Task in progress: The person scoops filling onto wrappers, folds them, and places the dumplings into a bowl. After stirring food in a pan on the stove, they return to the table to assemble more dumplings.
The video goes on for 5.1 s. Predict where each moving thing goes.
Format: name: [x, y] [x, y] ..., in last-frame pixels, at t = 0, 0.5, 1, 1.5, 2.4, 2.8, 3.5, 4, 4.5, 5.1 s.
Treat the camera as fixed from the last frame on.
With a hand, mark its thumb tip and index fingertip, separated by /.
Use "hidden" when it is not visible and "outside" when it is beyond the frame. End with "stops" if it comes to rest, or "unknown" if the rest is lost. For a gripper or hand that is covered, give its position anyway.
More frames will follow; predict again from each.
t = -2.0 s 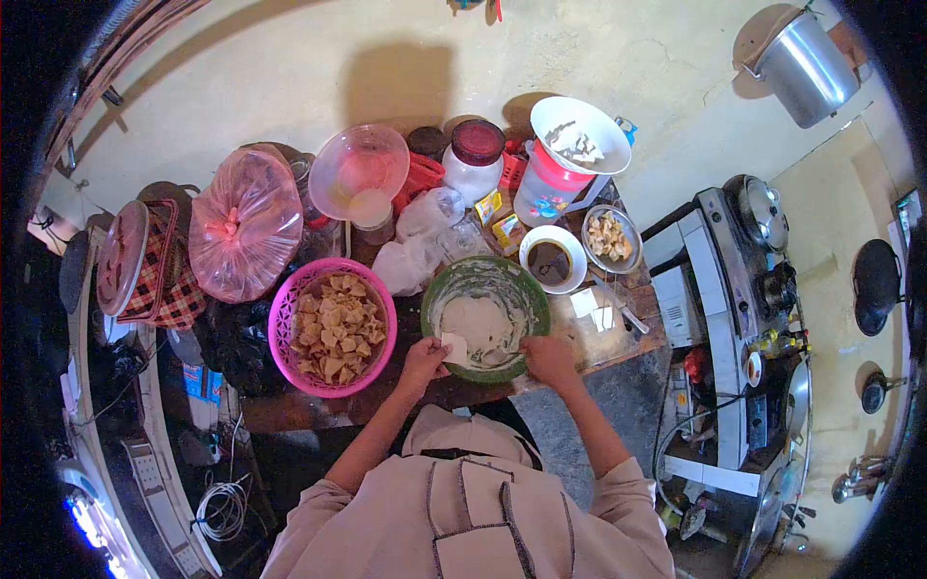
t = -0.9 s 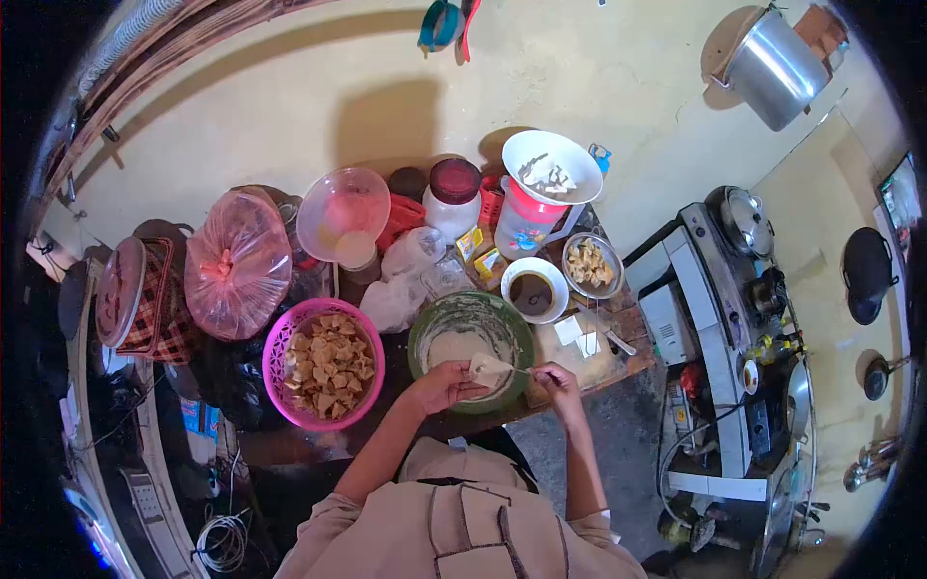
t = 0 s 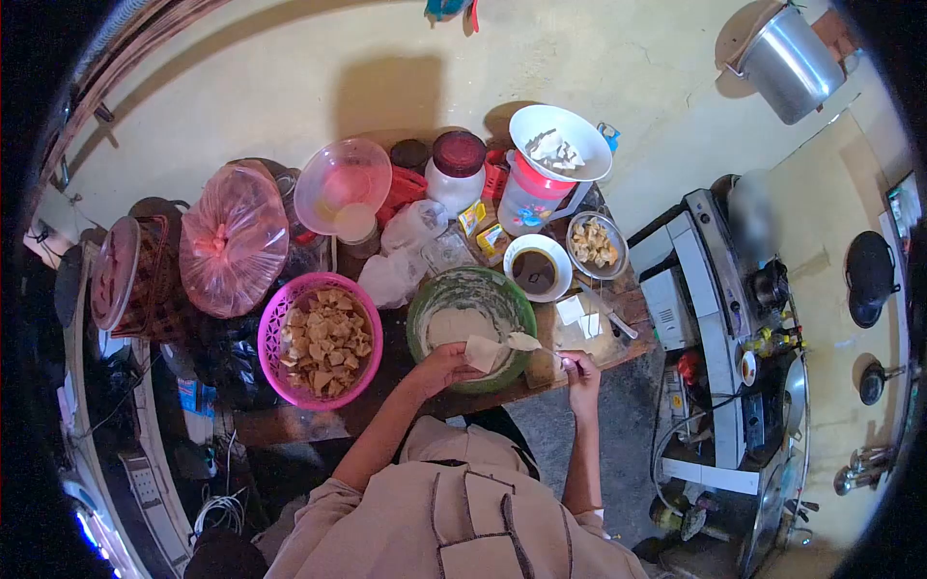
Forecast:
metal spoon: [535, 346] [529, 337] [467, 307] stops
square dumpling wrapper: [484, 353] [475, 347] [483, 354] [485, 354] [480, 360] [483, 366] [476, 343] stops
left hand: [475, 356]/[485, 350] [467, 351]/[478, 339] [471, 357]/[483, 344] [473, 356]/[487, 349] [472, 353]/[480, 361] [477, 356]/[478, 361] [456, 336]/[466, 330] [461, 336]/[465, 326] [473, 347]/[477, 333] [473, 349]/[467, 326]
right hand: [564, 359]/[560, 357] [552, 358]/[551, 354] [502, 374]/[495, 372] [509, 371]/[504, 366] [506, 368]/[512, 357] [495, 370]/[499, 365] [482, 359]/[492, 351] [480, 346]/[489, 337] [490, 343]/[498, 332] [486, 353]/[495, 344]

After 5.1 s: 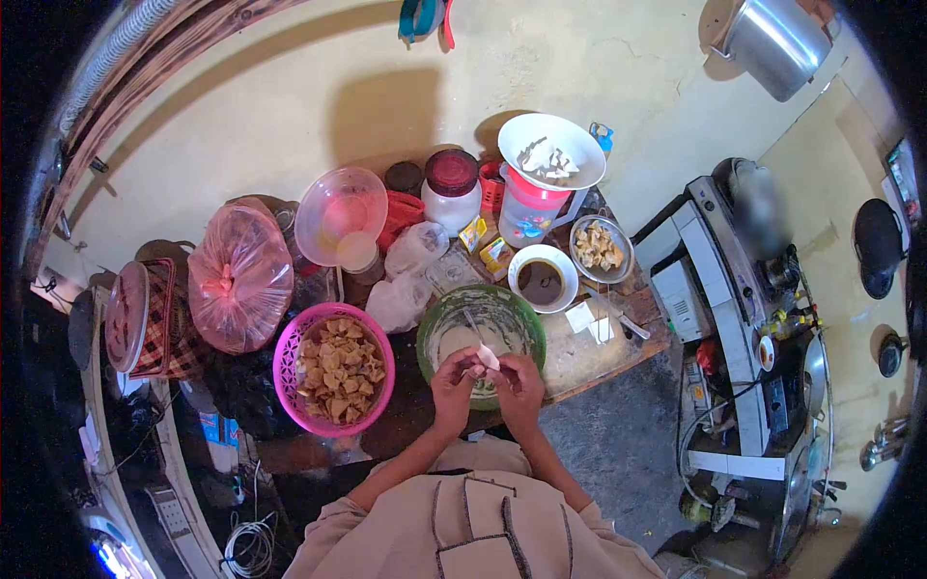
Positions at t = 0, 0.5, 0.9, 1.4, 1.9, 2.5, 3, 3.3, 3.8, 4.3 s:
square dumpling wrapper: [487, 358] [493, 363] [490, 367] [495, 367] [489, 366] [496, 370] [493, 372] [492, 368] [573, 269] [544, 156]
left hand: [481, 370]/[473, 348] [482, 372]/[479, 352] [478, 374]/[479, 359] [484, 378]/[484, 365] [480, 374]/[480, 361] [484, 374]/[486, 366] [486, 370]/[485, 364] [484, 365]/[487, 364] [431, 359]/[452, 363] [418, 370]/[436, 374]
right hand: [493, 373]/[501, 364] [499, 375]/[510, 366] [496, 375]/[507, 369] [499, 375]/[508, 366] [499, 377]/[504, 365] [500, 378]/[507, 361] [502, 378]/[503, 362] [502, 375]/[503, 360] [578, 280]/[579, 265] [554, 160]/[549, 151]

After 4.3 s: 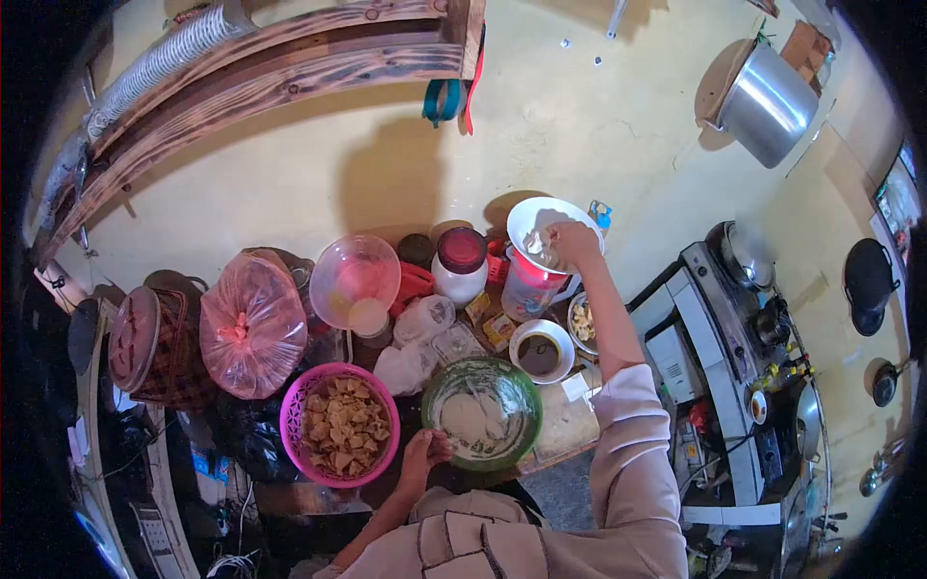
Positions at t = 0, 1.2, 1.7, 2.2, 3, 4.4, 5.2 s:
metal spoon: [478, 402] [478, 402] [478, 402] [474, 396] [491, 434] [501, 450] [512, 437]
square dumpling wrapper: hidden hidden [557, 423] [438, 449] stops
left hand: [425, 432]/[441, 437] [437, 441]/[449, 446] [462, 446]/[468, 444] [442, 453]/[443, 449] [444, 452]/[447, 446] [441, 449]/[445, 445] [439, 460]/[434, 450]
right hand: [557, 243]/[552, 235] [571, 392]/[590, 374] [570, 422]/[570, 422] [476, 387]/[486, 384] [514, 428]/[514, 425] [529, 449]/[522, 438] [547, 427]/[543, 427]

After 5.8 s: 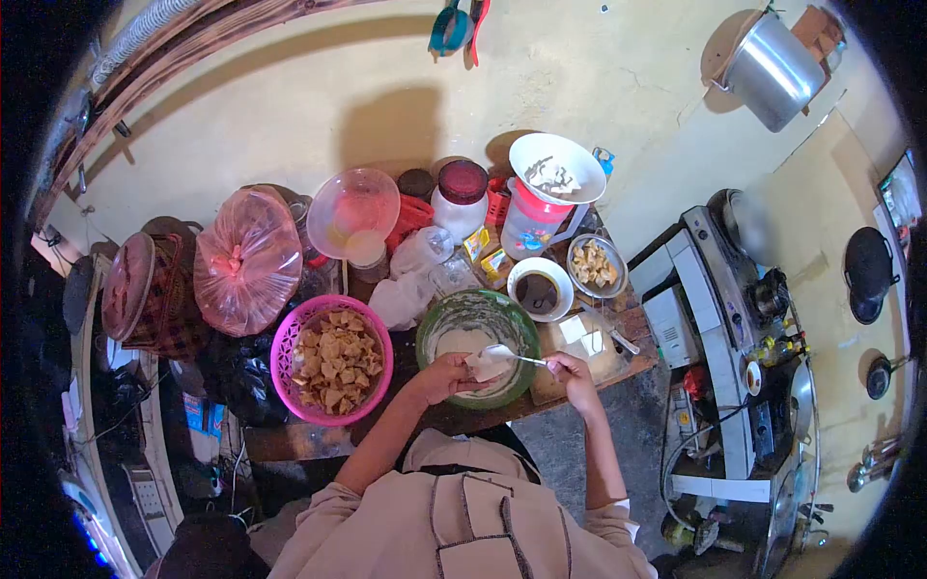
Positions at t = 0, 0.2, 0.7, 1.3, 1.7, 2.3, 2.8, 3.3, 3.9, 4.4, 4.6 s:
metal spoon: [514, 358] [516, 356] [524, 353] [515, 351] [511, 347] [507, 383] [512, 362] [512, 362] [512, 352] [505, 343] [507, 335]
square dumpling wrapper: [485, 366] [482, 364] [475, 361] [482, 359] [472, 356] [452, 360] [462, 368] [479, 368] [483, 363] stops
left hand: [477, 371]/[489, 356] [473, 372]/[485, 357] [467, 367]/[476, 352] [472, 365]/[483, 352] [463, 363]/[473, 350] [444, 368]/[451, 357] [457, 374]/[462, 363] [468, 374]/[480, 364] [470, 368]/[481, 362] [477, 362]/[486, 357] [477, 361]/[486, 353]
right hand: [549, 365]/[543, 363] [552, 373]/[546, 365] [571, 384]/[563, 371] [568, 385]/[559, 371] [564, 382]/[554, 365] [529, 394]/[526, 387] [552, 367]/[547, 364] [552, 379]/[545, 370] [561, 379]/[553, 367] [552, 361]/[546, 355] [556, 354]/[549, 350]

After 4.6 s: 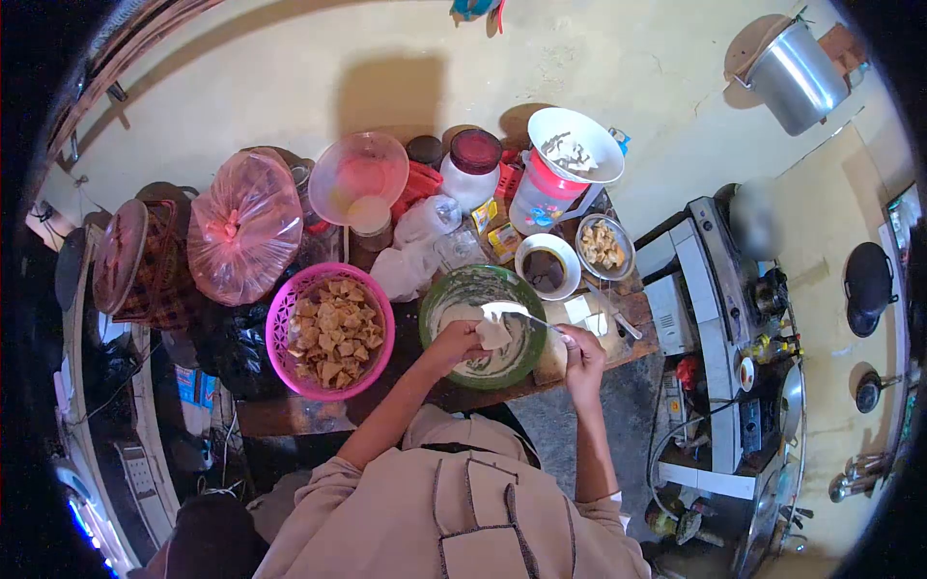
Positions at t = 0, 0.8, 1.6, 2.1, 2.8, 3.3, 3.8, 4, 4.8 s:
metal spoon: [521, 314] [550, 298] [529, 312] stops
left hand: [483, 337]/[492, 330] [484, 333]/[494, 323] [472, 349]/[481, 328] [466, 320]/[477, 310] [485, 337]/[493, 330] [474, 331]/[480, 335] [470, 319]/[471, 309] [471, 321]/[473, 314] [478, 320]/[478, 314]
right hand: [568, 336]/[561, 331] [592, 329]/[582, 323] [503, 354]/[499, 349] [508, 347]/[507, 344] [506, 327]/[506, 319] [490, 351]/[497, 342] [491, 349]/[492, 345] [493, 342]/[498, 341] [496, 334]/[505, 316]

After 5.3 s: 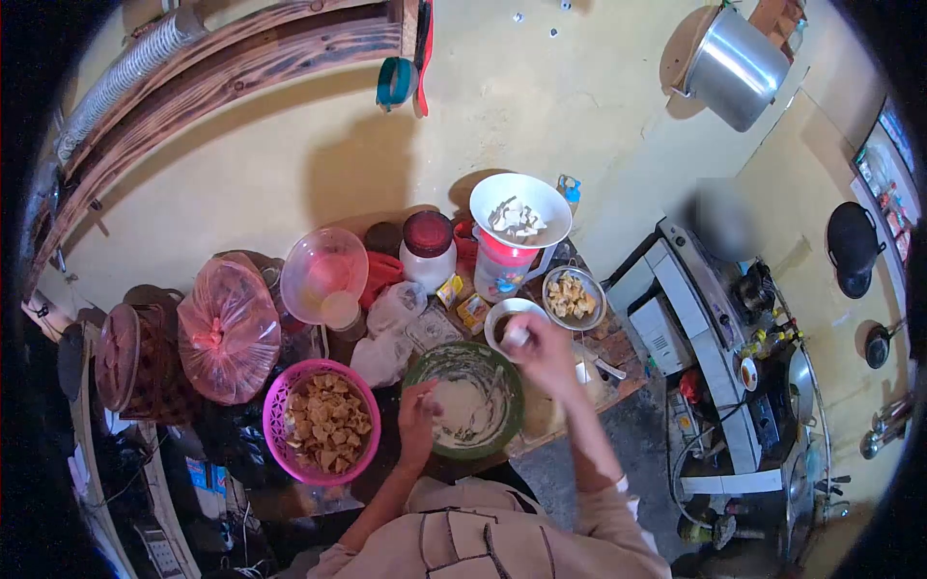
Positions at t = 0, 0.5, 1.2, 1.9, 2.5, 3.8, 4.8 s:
square dumpling wrapper: [516, 336] [529, 188] hidden hidden hidden hidden hidden
left hand: [431, 398]/[435, 389] [398, 425]/[404, 419] [605, 407]/[608, 409] [632, 406]/[629, 403] [705, 375]/[704, 376] [684, 397]/[678, 396] [683, 398]/[678, 398]
right hand: [514, 341]/[517, 327] [543, 181]/[544, 172] [704, 444]/[700, 453] [785, 469]/[783, 477] [812, 422]/[815, 417] [809, 420]/[805, 422] [807, 416]/[804, 415]

